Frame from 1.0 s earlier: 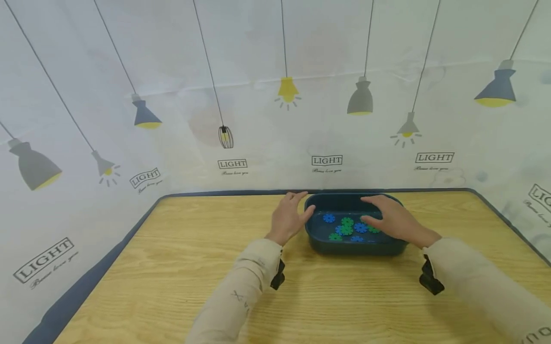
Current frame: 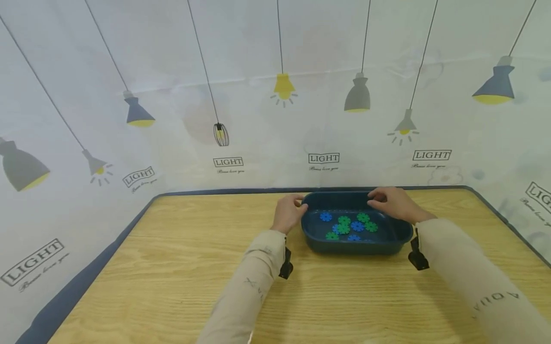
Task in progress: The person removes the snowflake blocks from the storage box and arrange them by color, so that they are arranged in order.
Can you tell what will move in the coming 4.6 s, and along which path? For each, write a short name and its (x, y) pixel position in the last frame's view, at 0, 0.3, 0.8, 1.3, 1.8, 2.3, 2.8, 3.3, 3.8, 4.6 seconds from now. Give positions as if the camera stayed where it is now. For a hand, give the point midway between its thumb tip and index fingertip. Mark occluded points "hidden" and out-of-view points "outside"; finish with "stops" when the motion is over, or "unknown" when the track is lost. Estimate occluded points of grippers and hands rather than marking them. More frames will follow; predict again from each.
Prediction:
green snowflake block: (371, 227) (371, 227) (371, 227) (371, 227) (371, 227) (365, 228) (364, 230) (364, 230) (364, 228) (358, 223)
right hand: (364, 199) (362, 201) (360, 207) (359, 215) (362, 221) (361, 226) (359, 228) (361, 229) (361, 225) (355, 217)

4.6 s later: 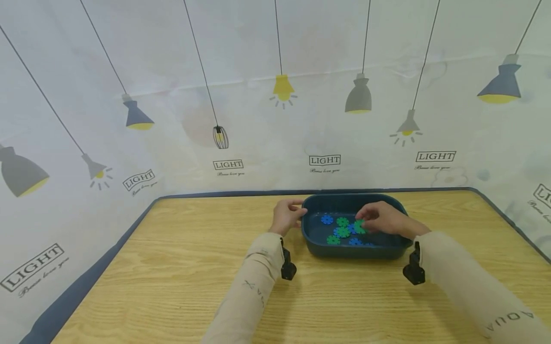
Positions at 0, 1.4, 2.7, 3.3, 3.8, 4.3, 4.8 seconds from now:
green snowflake block: (360, 226) (321, 266) (318, 278) stops
right hand: (356, 220) (318, 258) (316, 269) (315, 268) (320, 268) (330, 240) (339, 222)

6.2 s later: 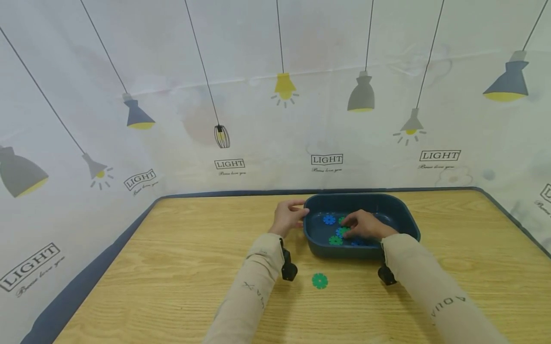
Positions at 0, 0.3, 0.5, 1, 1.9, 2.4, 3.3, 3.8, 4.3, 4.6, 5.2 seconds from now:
green snowflake block: (343, 232) (342, 233) (342, 232) (344, 232) (345, 230) (347, 231) (344, 258) (343, 280) stops
right hand: (339, 228) (339, 230) (339, 229) (340, 227) (342, 223) (345, 224) (340, 250) (338, 269) (335, 271) stops

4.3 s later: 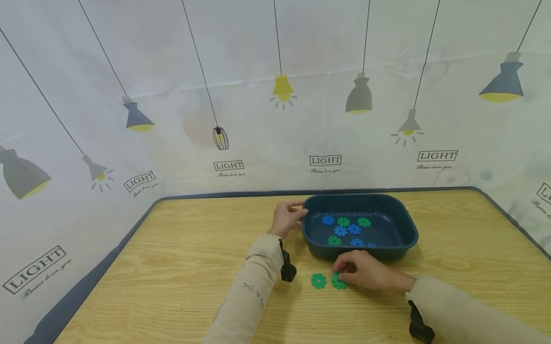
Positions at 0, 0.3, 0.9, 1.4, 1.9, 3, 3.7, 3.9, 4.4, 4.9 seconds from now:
right hand: (334, 271) (332, 270) (331, 269) (335, 254) (352, 218) (357, 217) (360, 221) (360, 221) (360, 228) (363, 230)

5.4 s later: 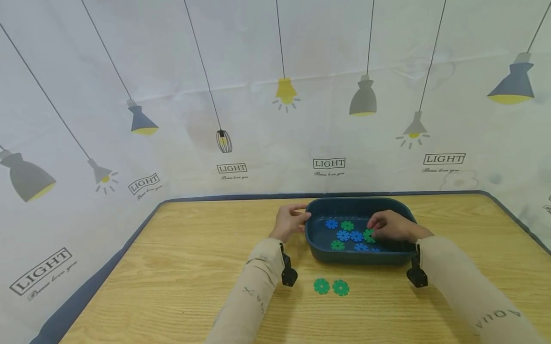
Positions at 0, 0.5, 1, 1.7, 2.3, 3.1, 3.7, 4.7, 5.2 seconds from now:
green snowflake block: (368, 236) (366, 234) (363, 241) (360, 274) (361, 288) stops
right hand: (366, 229) (362, 226) (360, 233) (356, 265) (356, 276) (354, 276) (356, 272) (348, 222) (346, 212)

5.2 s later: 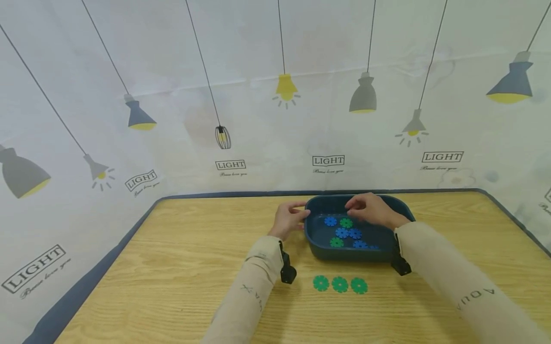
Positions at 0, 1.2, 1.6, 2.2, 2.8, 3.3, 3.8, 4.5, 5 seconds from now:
green snowflake block: (346, 224) (346, 224) (344, 225) (346, 227) (346, 228) (344, 225) (347, 228) (362, 259) (373, 281)
right hand: (345, 210) (341, 221) (342, 222) (343, 225) (343, 225) (341, 219) (343, 223) (357, 251) (366, 271)

